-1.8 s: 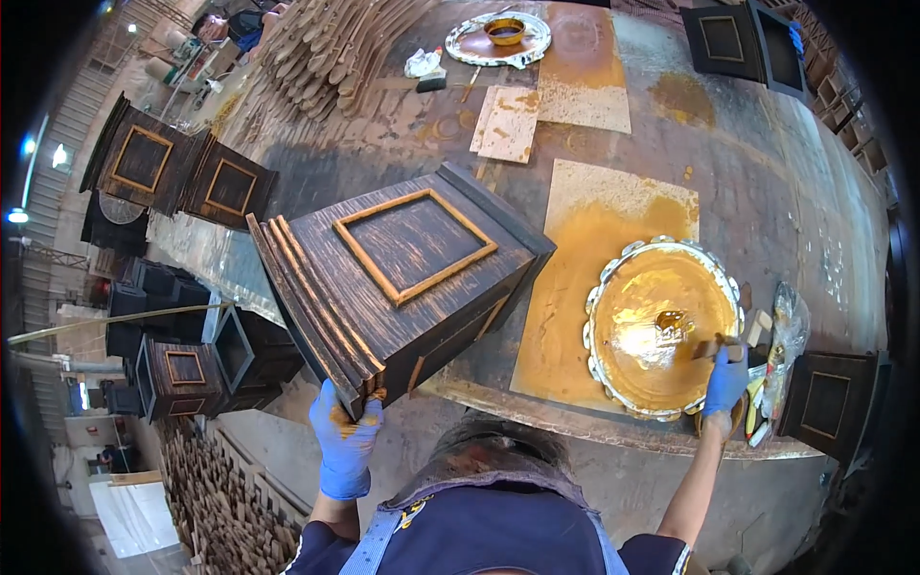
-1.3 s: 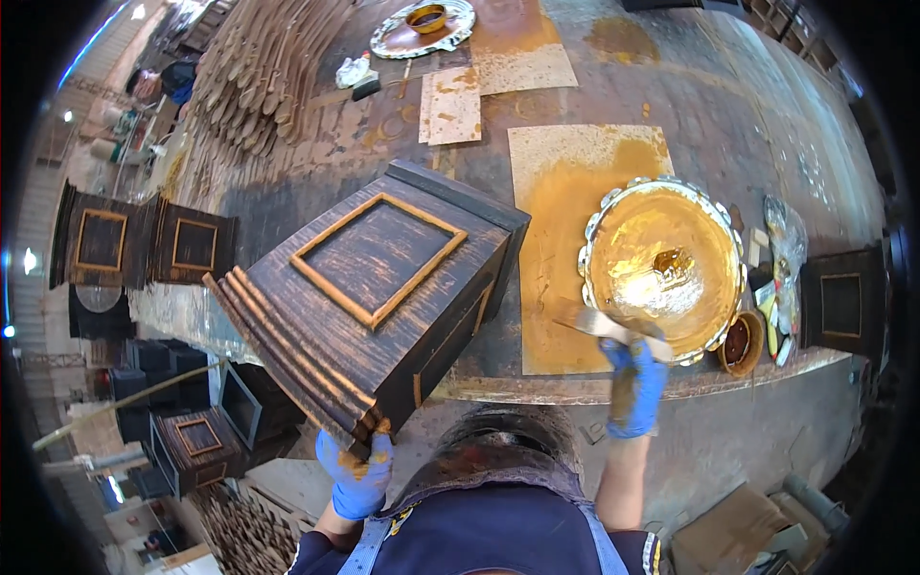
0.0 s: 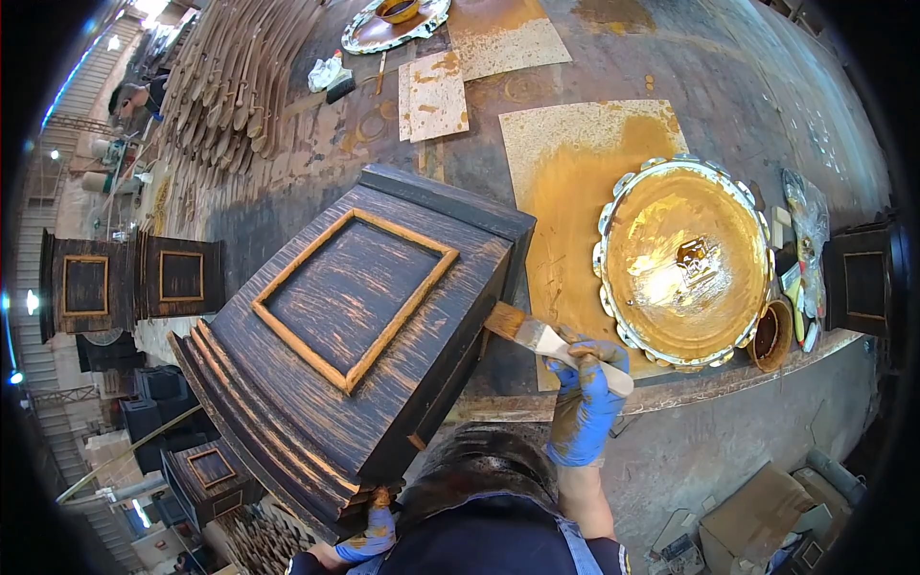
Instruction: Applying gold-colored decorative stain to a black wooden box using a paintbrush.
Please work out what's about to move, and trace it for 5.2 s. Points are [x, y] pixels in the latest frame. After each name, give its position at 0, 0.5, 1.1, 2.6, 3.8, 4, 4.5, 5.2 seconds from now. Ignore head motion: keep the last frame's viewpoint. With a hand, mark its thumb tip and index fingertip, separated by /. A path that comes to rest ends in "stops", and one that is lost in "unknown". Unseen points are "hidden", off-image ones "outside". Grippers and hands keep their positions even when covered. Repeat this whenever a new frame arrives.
wooden-handled paintbrush: [555, 346] [556, 355] [546, 370] [517, 422] [559, 357] [555, 341] [544, 350] [538, 385]
left hand: [386, 506]/[390, 484] [379, 506]/[386, 481] [390, 509]/[391, 484] [384, 493]/[381, 479] [385, 490]/[387, 479] [372, 486]/[379, 477] [370, 480]/[386, 480] [379, 482]/[388, 472]
right hand: [586, 357]/[590, 348] [590, 362]/[593, 353] [581, 375]/[588, 364] [552, 435]/[571, 420] [593, 376]/[596, 366] [587, 355]/[589, 345] [579, 360]/[573, 351] [572, 403]/[569, 392]

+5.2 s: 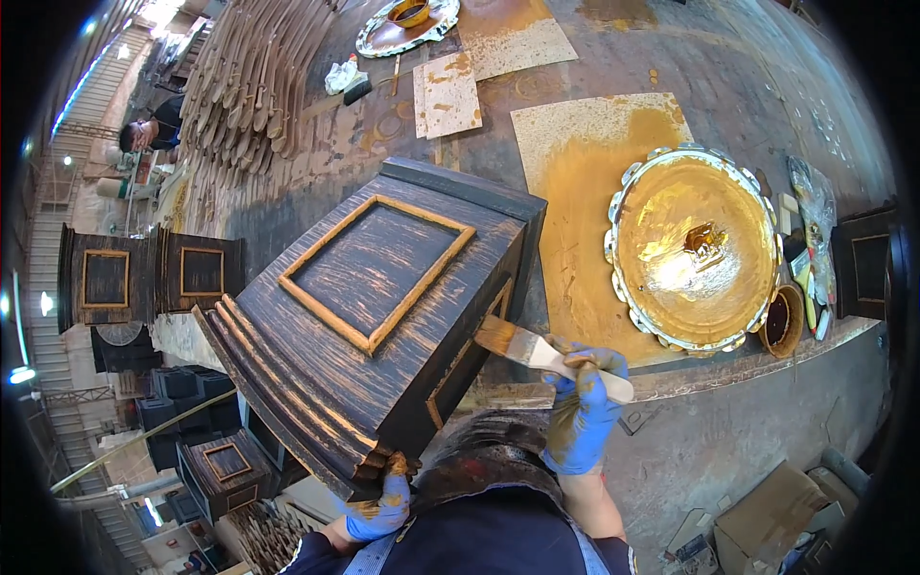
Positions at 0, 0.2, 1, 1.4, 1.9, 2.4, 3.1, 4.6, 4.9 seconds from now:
black wooden box with gold trim: [374, 310] [374, 310] [375, 311] [374, 313] [375, 314] [377, 309] [356, 310] [433, 182] [425, 169]
wooden-handled paintbrush: [552, 359] [520, 409] [527, 397] [544, 361] [575, 301] [559, 328] [580, 404] [700, 379] [686, 363]
left hand: [395, 468]/[404, 458] [394, 466]/[404, 457] [379, 463]/[404, 456] [387, 467]/[402, 467] [381, 464]/[397, 463] [390, 468]/[393, 453] [441, 449]/[396, 421] [369, 287]/[388, 259] [344, 228]/[364, 192]
right hand: [585, 376]/[582, 367] [564, 409]/[562, 396] [568, 393]/[562, 386] [588, 350]/[581, 343] [607, 307]/[605, 301] [596, 333]/[591, 331] [626, 406]/[613, 399] [727, 397]/[721, 386] [719, 378]/[716, 364]

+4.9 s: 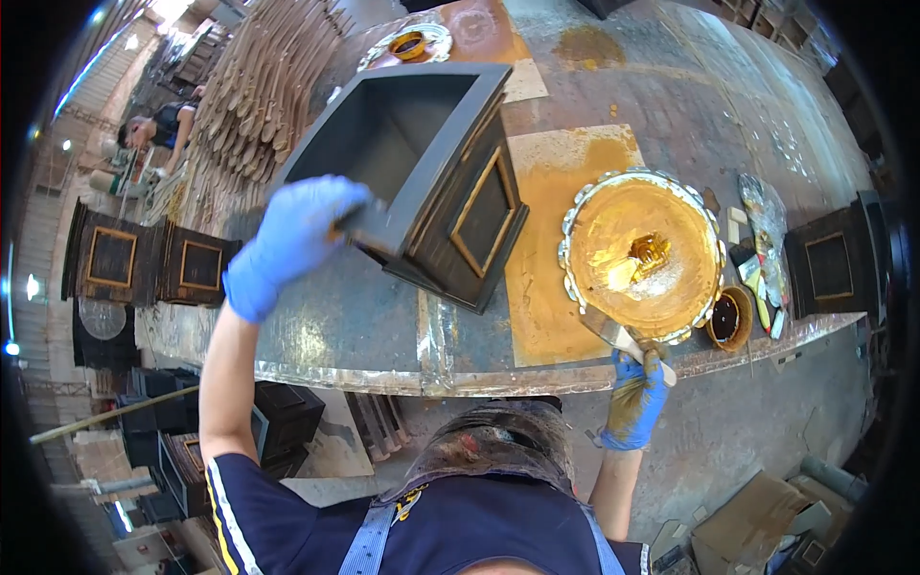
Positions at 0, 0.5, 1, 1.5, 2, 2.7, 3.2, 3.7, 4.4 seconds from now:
black wooden box with gold trim: [413, 180] [389, 236] [396, 235] [401, 229] [380, 238] [383, 237] [416, 239] [423, 240] [427, 241]
wooden-handled paintbrush: [625, 342] [658, 333] [657, 330] [658, 251] [660, 273] [680, 251] [613, 269] [614, 272] [604, 277]
left hand: [350, 219]/[368, 193] [370, 132]/[349, 122] [272, 185]/[294, 174] [253, 256]/[252, 230] [244, 273]/[262, 242] [387, 388]/[351, 281] [455, 407]/[427, 327] [457, 427]/[423, 336] [459, 412]/[427, 337]
right hand: [656, 353]/[653, 343] [686, 350]/[678, 335] [679, 340]/[680, 325] [666, 249]/[666, 243] [667, 268]/[664, 261] [693, 250]/[692, 242] [645, 278]/[650, 260] [641, 285]/[647, 272] [628, 295]/[622, 298]

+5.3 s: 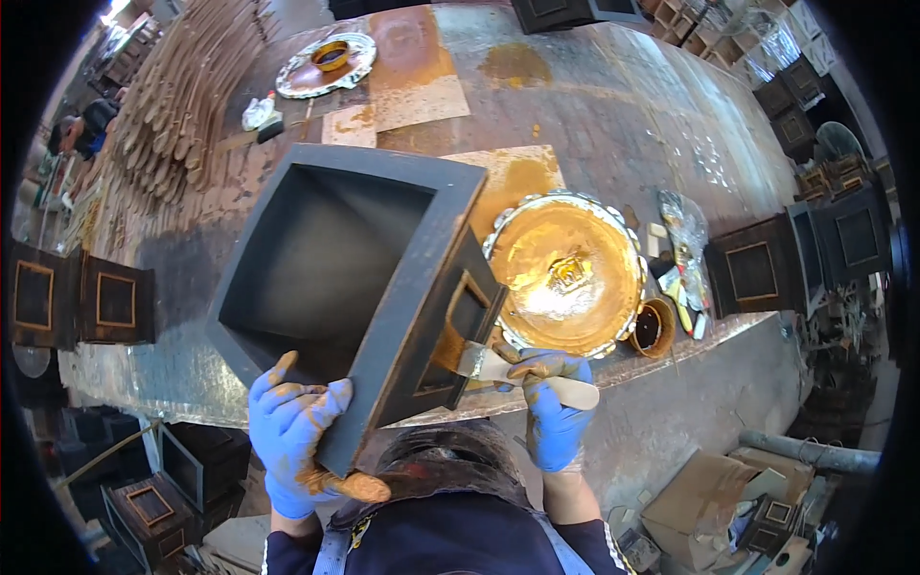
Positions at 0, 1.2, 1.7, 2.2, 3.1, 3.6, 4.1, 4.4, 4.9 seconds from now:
black wooden box with gold trim: [362, 295] [348, 301] [347, 304] [346, 301] [340, 299] [333, 300] [327, 296] [327, 294] [326, 288]
wooden-handled paintbrush: [510, 372] [499, 379] [496, 366] [503, 370] [474, 396] [476, 394] [449, 411] [449, 402] [493, 319]
left hand: [401, 482]/[343, 390] [390, 491]/[332, 378] [388, 493]/[333, 376] [380, 486]/[323, 372] [371, 485]/[312, 367] [360, 482]/[303, 365] [345, 476]/[287, 354] [344, 477]/[287, 356] [337, 478]/[281, 353]
right hand: [536, 374]/[541, 363] [528, 389]/[528, 378] [517, 382]/[519, 369] [525, 374]/[523, 369] [494, 408]/[491, 404] [497, 407]/[498, 396] [483, 411]/[473, 404] [478, 399]/[479, 391] [522, 323]/[527, 312]

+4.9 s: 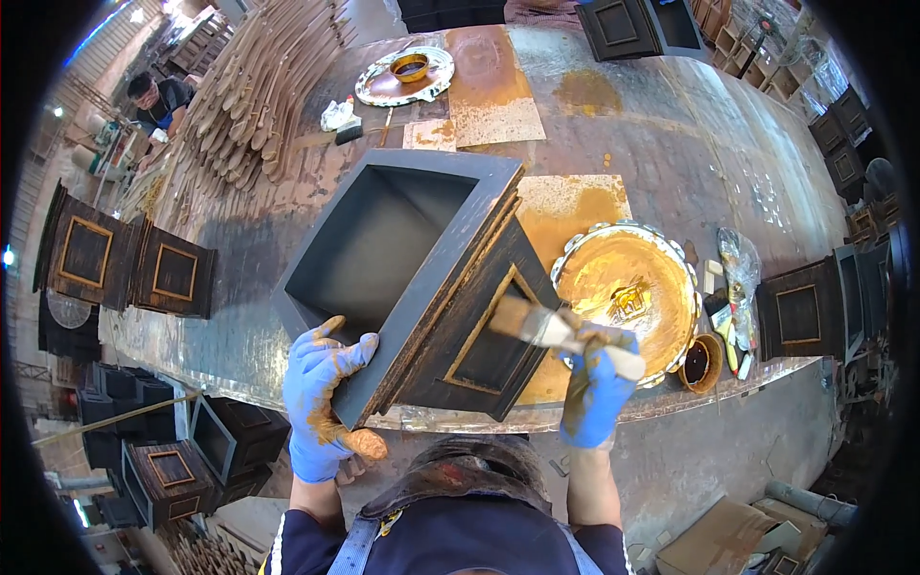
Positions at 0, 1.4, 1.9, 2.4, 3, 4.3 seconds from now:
black wooden box with gold trim: [418, 287] [396, 292] [401, 297] [401, 296] [408, 296] [430, 282]
wooden-handled paintbrush: [563, 335] [527, 407] [529, 418] [515, 440] [535, 417] [636, 340]
left hand: [400, 465]/[365, 343] [414, 453]/[375, 348] [431, 424]/[405, 357] [439, 452]/[411, 356] [443, 463]/[417, 368] [306, 420]/[305, 312]
right hand: [589, 342]/[594, 332] [549, 418]/[552, 408] [537, 439]/[547, 426] [525, 454]/[526, 442] [544, 432]/[556, 420] [638, 346]/[638, 338]

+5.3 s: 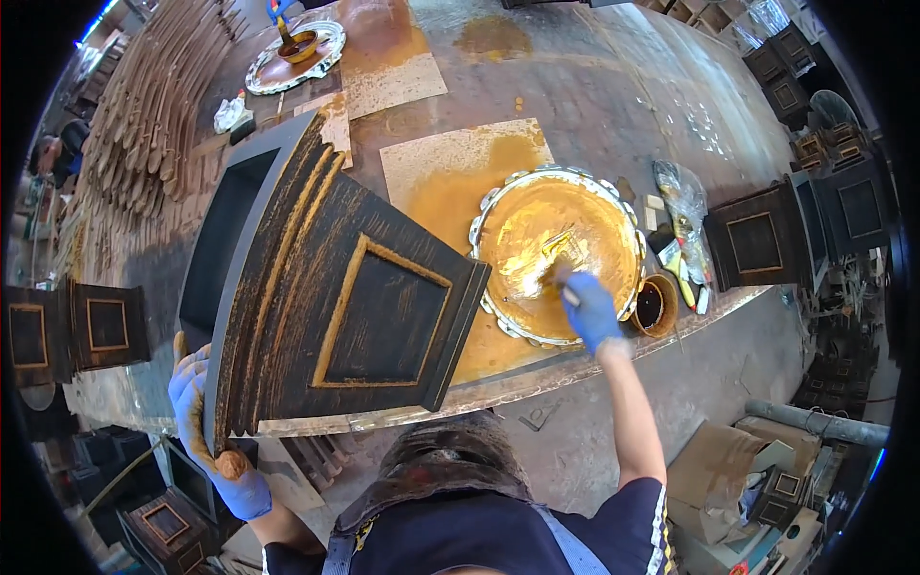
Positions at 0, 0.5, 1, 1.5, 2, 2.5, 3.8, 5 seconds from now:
wooden-handled paintbrush: [562, 282] [554, 320] [513, 327] [515, 325] [516, 331] [517, 336] [501, 368] [484, 398]
left hand: [236, 464]/[208, 371] [287, 473]/[254, 390] [286, 515]/[236, 394] [278, 473]/[228, 396] [279, 515]/[227, 397] [268, 524]/[221, 396] [245, 516]/[213, 392] [242, 517]/[207, 389]
right hand: [572, 287]/[568, 274] [576, 321]/[578, 310] [536, 329]/[539, 320] [535, 328]/[530, 326] [535, 332]/[533, 328] [533, 341]/[528, 336] [515, 373]/[521, 364] [495, 408]/[503, 397]

